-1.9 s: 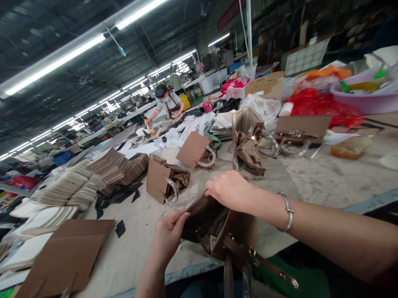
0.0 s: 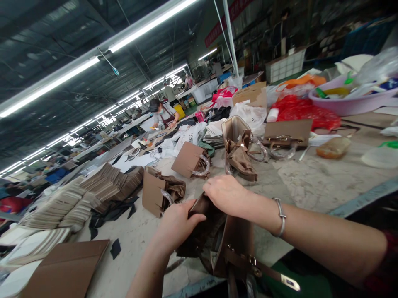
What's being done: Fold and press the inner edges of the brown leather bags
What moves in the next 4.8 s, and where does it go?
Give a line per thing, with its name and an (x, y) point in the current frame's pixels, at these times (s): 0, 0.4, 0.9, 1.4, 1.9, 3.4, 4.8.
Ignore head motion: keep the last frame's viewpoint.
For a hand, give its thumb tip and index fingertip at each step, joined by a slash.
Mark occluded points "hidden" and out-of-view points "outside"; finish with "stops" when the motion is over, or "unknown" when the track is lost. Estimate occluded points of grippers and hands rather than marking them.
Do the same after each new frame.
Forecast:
brown leather handbag: (219, 238) (224, 234) (224, 232) (225, 232) (222, 230) (226, 231) (221, 231)
left hand: (201, 212)/(201, 210) (200, 197)/(199, 206) (202, 198)/(201, 206) (206, 190)/(206, 196) (208, 190)/(205, 198) (200, 197)/(199, 201) (200, 198)/(195, 202)
right hand: (209, 192)/(210, 194) (212, 196)/(210, 187) (215, 186)/(217, 188) (216, 185)/(210, 179) (237, 276)/(227, 243) (219, 193)/(215, 191) (213, 199)/(214, 198)

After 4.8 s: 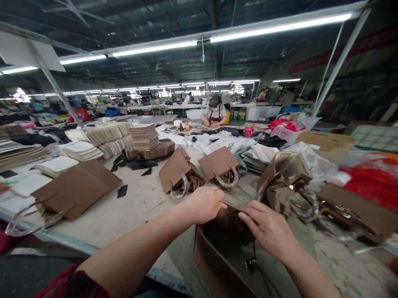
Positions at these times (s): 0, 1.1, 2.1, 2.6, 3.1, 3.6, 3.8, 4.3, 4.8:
brown leather handbag: (233, 252) (231, 273) (227, 260) (226, 258) (230, 257) (229, 256) (230, 253) (230, 252) (224, 267)
left hand: (227, 206)/(219, 205) (220, 218)/(213, 205) (210, 205)/(208, 211) (209, 205)/(207, 210) (208, 203)/(207, 208) (208, 202)/(207, 206) (208, 202)/(206, 207) (213, 220)/(212, 188) (210, 215)/(216, 205)
right hand: (242, 216)/(239, 216) (252, 239)/(257, 255) (257, 222)/(262, 235) (244, 225)/(255, 224) (236, 210)/(243, 217) (226, 206)/(233, 211) (226, 204)/(234, 210) (224, 201)/(227, 204) (230, 211)/(233, 217)

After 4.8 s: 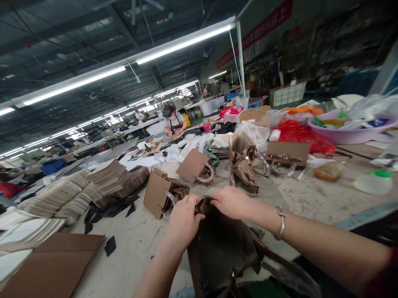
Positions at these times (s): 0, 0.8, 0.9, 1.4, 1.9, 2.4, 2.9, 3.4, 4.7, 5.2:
brown leather handbag: (224, 247) (224, 248) (224, 250) (218, 246) (221, 246) (223, 248) (217, 250) (219, 250) (214, 245) (212, 249)
left hand: (200, 214)/(200, 204) (200, 204)/(199, 208) (201, 205)/(199, 205) (198, 210)/(195, 203) (199, 208)/(199, 209) (196, 205)/(196, 208) (196, 208)/(194, 198) (196, 205)/(196, 207) (193, 205)/(192, 207) (200, 202)/(196, 206)
right hand: (212, 202)/(217, 205) (207, 200)/(211, 200) (207, 198)/(211, 200) (207, 197)/(212, 198) (208, 198)/(213, 199) (208, 203)/(207, 197) (206, 198)/(206, 198) (206, 197)/(207, 198) (200, 202)/(202, 201) (247, 199)/(237, 199)

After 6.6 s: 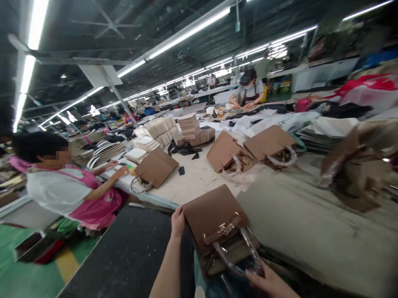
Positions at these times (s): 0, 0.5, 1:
left hand: (188, 208)/(189, 204) (190, 219)/(192, 216) (194, 221)/(197, 220)

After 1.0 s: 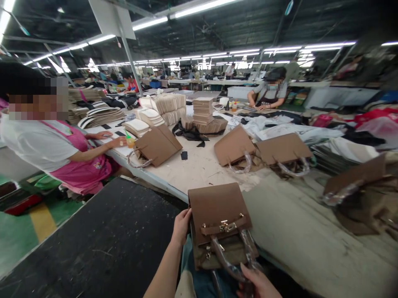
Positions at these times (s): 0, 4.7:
left hand: (194, 209)/(196, 208) (278, 226)/(281, 229)

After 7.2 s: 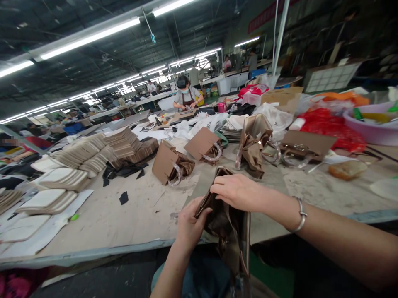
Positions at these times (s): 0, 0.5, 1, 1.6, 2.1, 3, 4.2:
brown leather handbag: (227, 223) (230, 218) (228, 217) (226, 213) (224, 212) (224, 210) (227, 210)
left hand: (209, 209)/(210, 197) (208, 207)/(207, 194) (206, 207)/(201, 194) (204, 204)/(203, 195) (204, 203)/(203, 195) (205, 199)/(208, 194) (213, 189)/(209, 184)
right hand: (219, 197)/(217, 195) (221, 193)/(218, 196) (219, 192)/(220, 194) (216, 186)/(220, 185) (215, 184)/(219, 183) (217, 184)/(220, 182) (220, 173)/(220, 175)

